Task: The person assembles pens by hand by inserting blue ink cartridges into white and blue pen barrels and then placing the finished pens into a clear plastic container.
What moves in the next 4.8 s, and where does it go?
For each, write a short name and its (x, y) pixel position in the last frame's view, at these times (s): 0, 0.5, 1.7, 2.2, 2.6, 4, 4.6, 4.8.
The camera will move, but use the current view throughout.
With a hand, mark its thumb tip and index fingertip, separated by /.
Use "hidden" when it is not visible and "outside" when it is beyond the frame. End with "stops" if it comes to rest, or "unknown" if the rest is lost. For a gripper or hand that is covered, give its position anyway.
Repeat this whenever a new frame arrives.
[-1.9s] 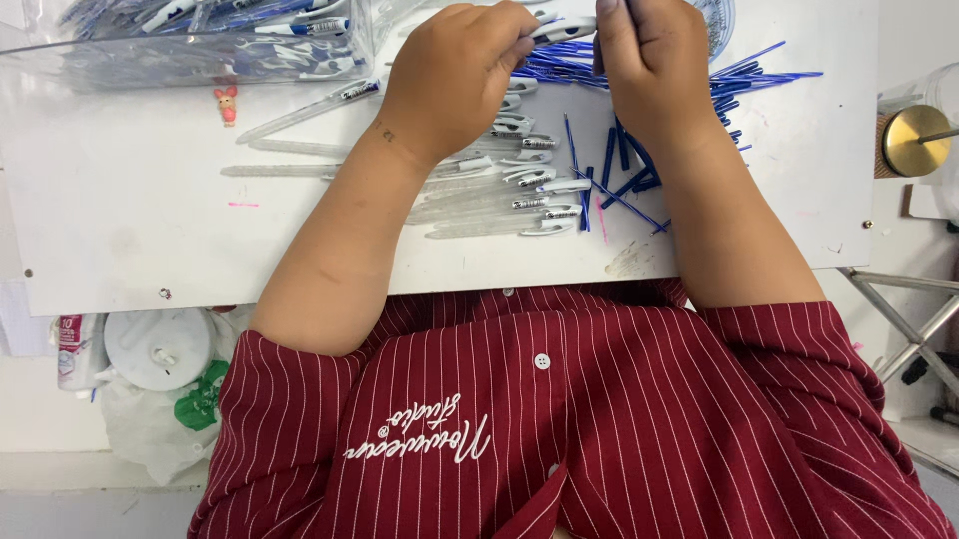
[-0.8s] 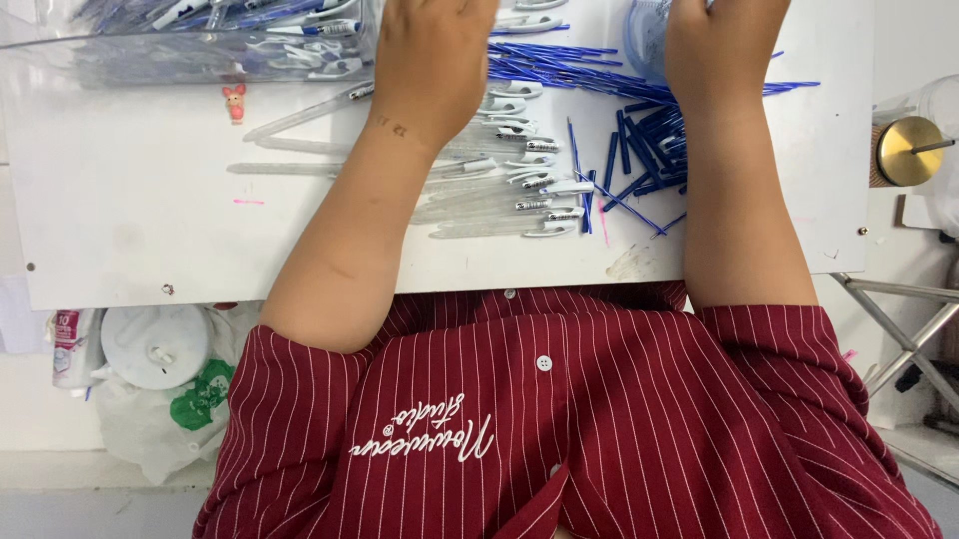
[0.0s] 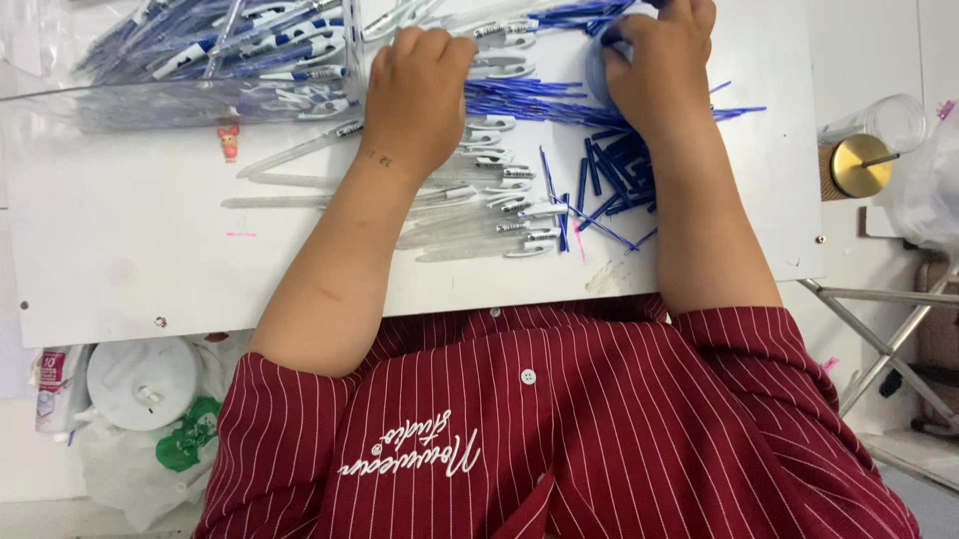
clear pen barrel with white clip: (477, 63) (492, 49) (514, 71) (502, 67) (486, 44) (492, 53) (487, 44) (482, 46)
thin blue ink cartridge: hidden hidden hidden (536, 101) (563, 48) (604, 13) hidden hidden
left hand: (445, 83)/(465, 65) (467, 78)/(486, 54) (500, 84)/(511, 67) (497, 79)/(497, 60) (481, 60)/(484, 41) (486, 69)/(492, 50) (482, 61)/(484, 39) (477, 62)/(472, 49)
right hand: (609, 51)/(612, 37) (628, 25)/(629, 23) (561, 63)/(556, 50) (544, 111)/(548, 94) (621, 15)/(612, 12) outside (596, 41)/(596, 33) (591, 170)/(580, 144)

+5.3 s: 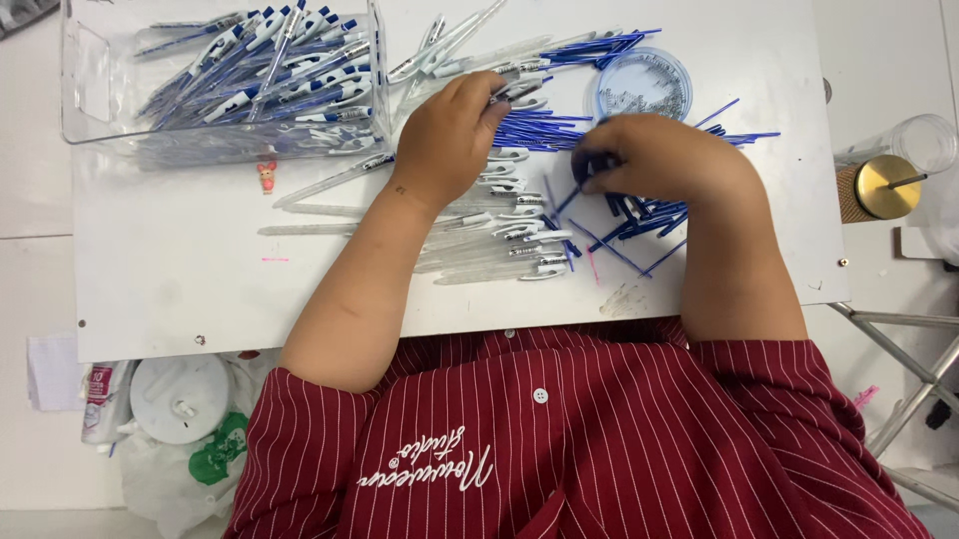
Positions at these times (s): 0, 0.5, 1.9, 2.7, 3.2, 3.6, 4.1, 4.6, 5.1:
clear pen barrel with white clip: (505, 93) (506, 84) (515, 109) (525, 118) (523, 114) (525, 112) (525, 111) (527, 113) (519, 112)
short dark blue pen plunger: (571, 196) (595, 60) (561, 102) hidden hidden hidden hidden hidden hidden
left hand: (503, 103)/(502, 87) (503, 98)/(501, 79) (517, 120)/(518, 102) (525, 131)/(516, 122) (522, 127)/(515, 118) (522, 128)/(515, 114) (520, 128)/(513, 116) (524, 130)/(511, 121) (517, 122)/(510, 110)
right hand: (590, 187)/(577, 168) (627, 67)/(633, 51) (570, 99)/(568, 93) (578, 90)/(586, 126) (575, 93)/(571, 116) (574, 107)/(567, 105) (571, 106)/(567, 99) (577, 95)/(573, 124) (573, 98)/(571, 95)

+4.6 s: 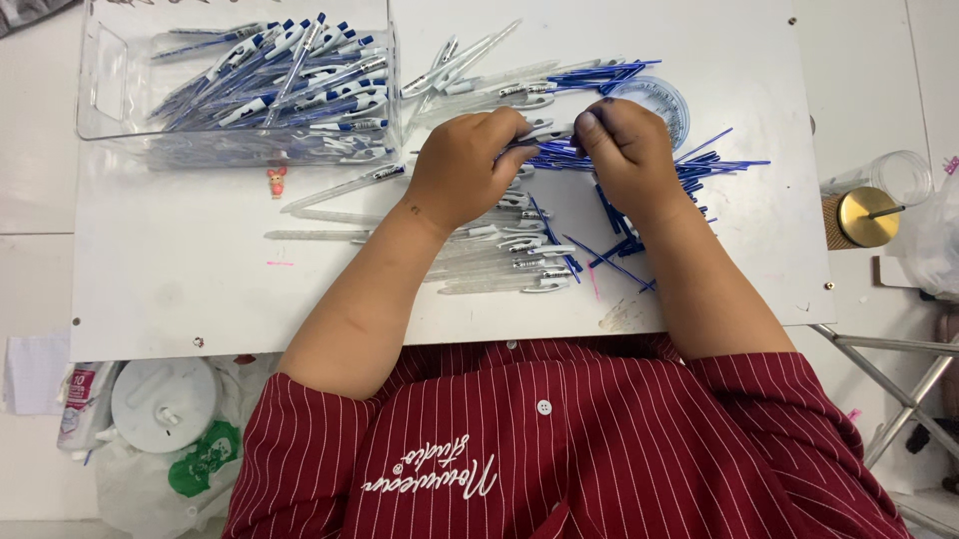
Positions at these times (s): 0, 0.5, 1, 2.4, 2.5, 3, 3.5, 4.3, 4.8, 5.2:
clear pen barrel with white clip: hidden hidden hidden hidden hidden hidden hidden hidden (475, 172) (509, 171)
left hand: (533, 149)/(521, 140) (526, 141)/(520, 129) (530, 147)/(520, 136) (534, 156)/(535, 138) (534, 152)/(536, 135) (532, 149)/(537, 121) (539, 155)/(540, 135) (527, 131)/(528, 119) (356, 58)/outside (523, 187)/(513, 173)
right hand: (584, 119)/(579, 145) (580, 121)/(578, 118) (582, 118)/(580, 127) (591, 105)/(615, 153) (592, 103)/(607, 154) (590, 108)/(597, 122) (598, 99)/(609, 150) (618, 93)/(601, 127) (659, 73)/(663, 56) (640, 80)/(637, 82)

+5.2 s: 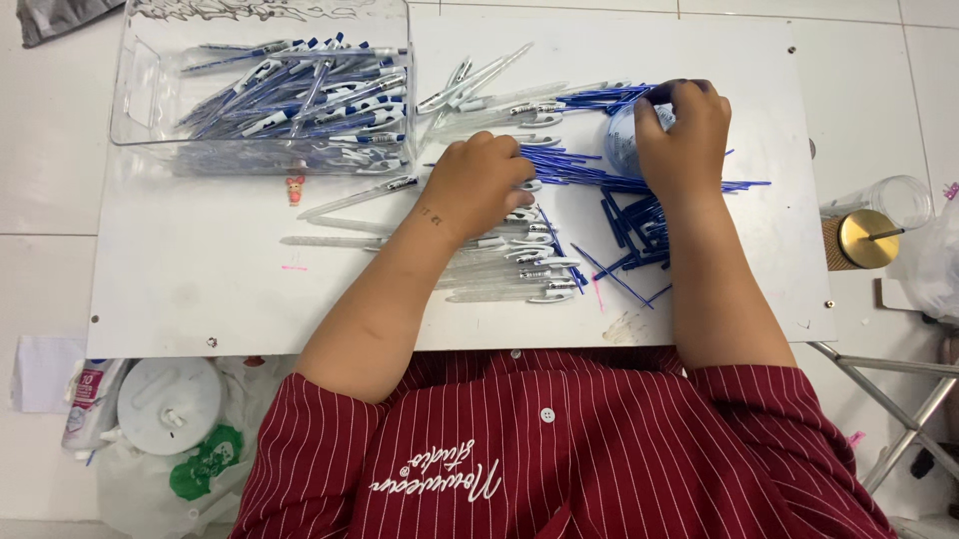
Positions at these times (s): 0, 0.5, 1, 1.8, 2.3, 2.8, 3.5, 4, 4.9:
clear pen barrel with white clip: (517, 184) (518, 183) (527, 169) (534, 149) (535, 146) (538, 149) (542, 149) (538, 147) (525, 141)
left hand: (529, 200)/(520, 186) (528, 192)/(527, 179) (528, 176)/(527, 167) (527, 156)/(534, 144) (525, 152)/(542, 139) (529, 156)/(541, 144) (539, 160)/(547, 140) (538, 159)/(545, 137) (522, 148)/(529, 131)
right hand: (645, 101)/(642, 103) (634, 110)/(633, 114) (639, 105)/(645, 104) (654, 118)/(664, 118) (645, 117)/(650, 108) (638, 105)/(639, 104) (566, 149)/(562, 132) (567, 152)/(564, 130) (569, 162)/(566, 155)

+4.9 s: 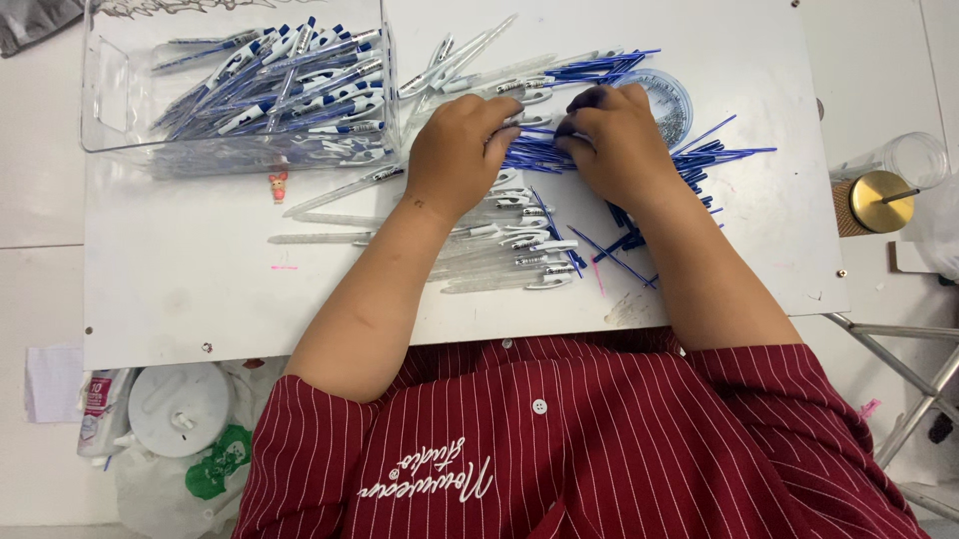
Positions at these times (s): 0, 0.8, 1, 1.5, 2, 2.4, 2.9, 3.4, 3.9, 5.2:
clear pen barrel with white clip: (512, 120) (504, 99) (520, 119) (490, 104) (510, 109) (521, 123) (529, 126) (535, 134) (534, 137) (529, 124)
thin blue ink cartridge: (551, 136) (568, 84) (565, 102) hidden hidden hidden hidden hidden hidden hidden
short dark blue pen plunger: hidden hidden hidden hidden (598, 176) (573, 129) (563, 118) (557, 129) hidden hidden
left hand: (511, 128)/(517, 109) (503, 110)/(510, 90) (519, 128)/(529, 108) (501, 104)/(502, 87) (510, 121)/(514, 98) (528, 134)/(532, 109) (530, 135)/(538, 112) (535, 142)/(542, 122) (530, 143)/(542, 123) (519, 129)/(537, 104)
right hand: (562, 139)/(559, 132) (629, 73)/(612, 67) (597, 89)/(588, 80) (574, 144)/(591, 138) (593, 191)/(601, 173) (570, 145)/(572, 137) (568, 117)/(563, 109) (565, 125)/(562, 116) (557, 139)/(561, 112) (568, 111)/(559, 116)

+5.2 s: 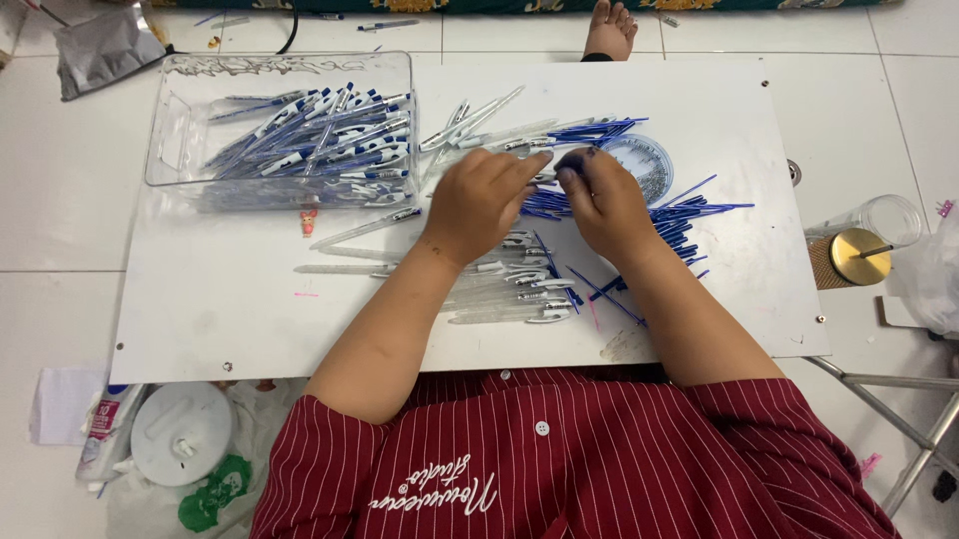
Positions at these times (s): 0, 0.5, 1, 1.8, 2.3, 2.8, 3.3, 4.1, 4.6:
clear pen barrel with white clip: hidden hidden hidden (509, 174) (509, 174) (511, 188) (524, 182) (541, 165) (543, 164)
left hand: (526, 182)/(542, 162) (361, 106)/(381, 73) (535, 227)/(535, 217) (524, 204)/(524, 204) (479, 192)/(507, 172) (484, 188)/(501, 186) (504, 187)/(517, 180) (522, 179)/(527, 166) (529, 175)/(538, 158)
right hand: (570, 168)/(562, 172) (650, 137)/(640, 115) (623, 139)/(629, 123) (591, 165)/(594, 154) (642, 148)/(635, 134) (607, 171)/(618, 163) (624, 151)/(632, 150) (589, 158)/(582, 154) (588, 160)/(581, 155)

